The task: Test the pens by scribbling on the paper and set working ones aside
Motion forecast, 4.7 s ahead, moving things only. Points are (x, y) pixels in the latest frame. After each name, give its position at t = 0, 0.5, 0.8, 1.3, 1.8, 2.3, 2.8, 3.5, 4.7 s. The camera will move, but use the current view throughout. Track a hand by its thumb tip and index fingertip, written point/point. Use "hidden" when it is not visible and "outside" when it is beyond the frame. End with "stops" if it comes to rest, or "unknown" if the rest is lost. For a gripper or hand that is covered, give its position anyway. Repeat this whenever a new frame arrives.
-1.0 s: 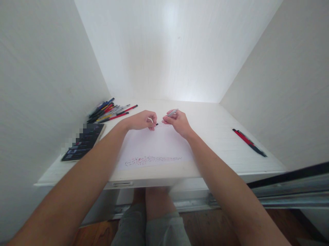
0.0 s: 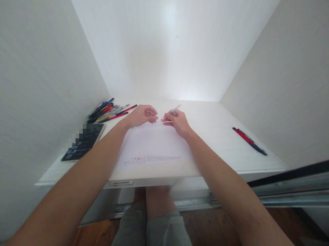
clear pen with grey grip: (173, 111) (170, 114) (173, 115) (176, 116) (179, 115) stops
thin pen refill: (152, 115) (155, 114) (157, 114) (155, 113) (156, 114) (158, 115) (158, 115) (158, 117) (160, 118)
left hand: (157, 120)/(156, 117) (161, 117)/(160, 116) (164, 116)/(162, 116) (161, 116)/(160, 114) (140, 123)/(140, 123) (159, 115)/(162, 114) (160, 116)/(163, 114) (162, 117)/(165, 115) (164, 118)/(166, 116)

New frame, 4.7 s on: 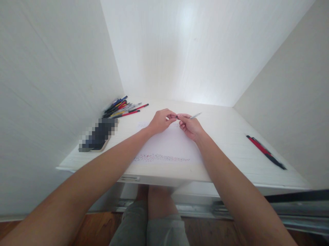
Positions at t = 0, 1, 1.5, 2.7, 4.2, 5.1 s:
clear pen with grey grip: (191, 118) (195, 115) (196, 115) (194, 117) (181, 116) (182, 115)
thin pen refill: (171, 118) (175, 131) (175, 130) (175, 129) (172, 127) (171, 119)
left hand: (175, 119)/(177, 117) (184, 126)/(182, 124) (182, 126)/(182, 124) (182, 126)/(182, 125) (181, 120)/(181, 118) (179, 119)/(178, 123)
right hand: (176, 116)/(179, 116) (187, 107)/(183, 112) (190, 107)/(183, 111) (192, 107)/(185, 112) (186, 108)/(187, 109) (183, 110)/(186, 112)

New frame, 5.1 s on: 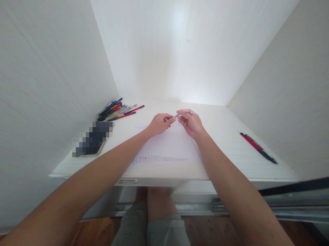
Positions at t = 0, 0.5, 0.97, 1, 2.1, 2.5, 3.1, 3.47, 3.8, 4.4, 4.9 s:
clear pen with grey grip: (178, 115) (176, 115) (179, 112) (179, 112) (181, 110) (181, 110) (185, 109) (185, 109) (173, 111) (170, 112) (168, 115)
left hand: (175, 119)/(174, 123) (172, 119)/(170, 113) (166, 108)/(163, 115) (166, 109)/(163, 115) (166, 108)/(161, 108) (166, 109)/(163, 111) (168, 108)/(167, 115) (169, 110)/(167, 113) (164, 108)/(159, 108) (161, 107)/(155, 104) (166, 108)/(165, 99)
right hand: (178, 111)/(181, 113) (177, 111)/(181, 113) (180, 109)/(184, 111) (180, 109)/(185, 111) (182, 109)/(186, 110) (182, 108)/(187, 110) (187, 106)/(190, 107) (186, 106)/(190, 108) (174, 113)/(177, 111) (173, 114)/(175, 113) (168, 123)/(168, 126)

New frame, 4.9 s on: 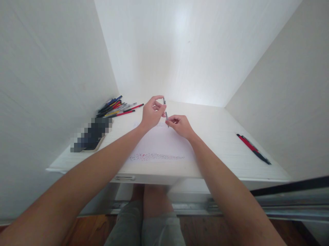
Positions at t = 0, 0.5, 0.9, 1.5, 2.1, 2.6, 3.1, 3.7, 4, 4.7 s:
clear pen with grey grip: (166, 113) (185, 110) (188, 120) stops
left hand: (165, 106)/(164, 98) (167, 114)/(171, 113) (173, 134)/(172, 127) (172, 133)/(171, 126) stops
right hand: (166, 122)/(166, 124) (173, 116)/(176, 116) (177, 122)/(179, 122) (177, 124)/(178, 127) stops

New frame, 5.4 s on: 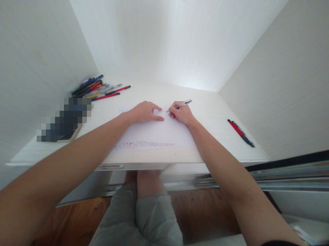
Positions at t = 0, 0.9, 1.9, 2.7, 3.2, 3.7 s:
clear pen with grey grip: (179, 107) (196, 139) (186, 140) (160, 137) (159, 138) (162, 139)
right hand: (170, 110)/(171, 112) (180, 137)/(181, 141) (170, 142)/(170, 145) (146, 141)/(146, 144) stops

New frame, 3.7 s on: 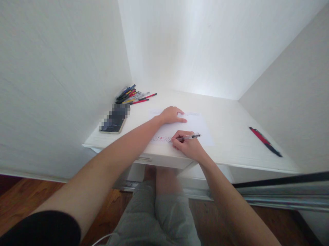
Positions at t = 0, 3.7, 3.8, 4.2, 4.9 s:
clear pen with grey grip: (186, 138) (255, 133) stops
red pen with black cap: (140, 102) hidden (139, 98) (156, 103) (172, 105)
right hand: (173, 140)/(172, 144) (256, 135)/(258, 134) (256, 134)/(258, 134) (255, 135)/(256, 134) (185, 101)/(184, 108)

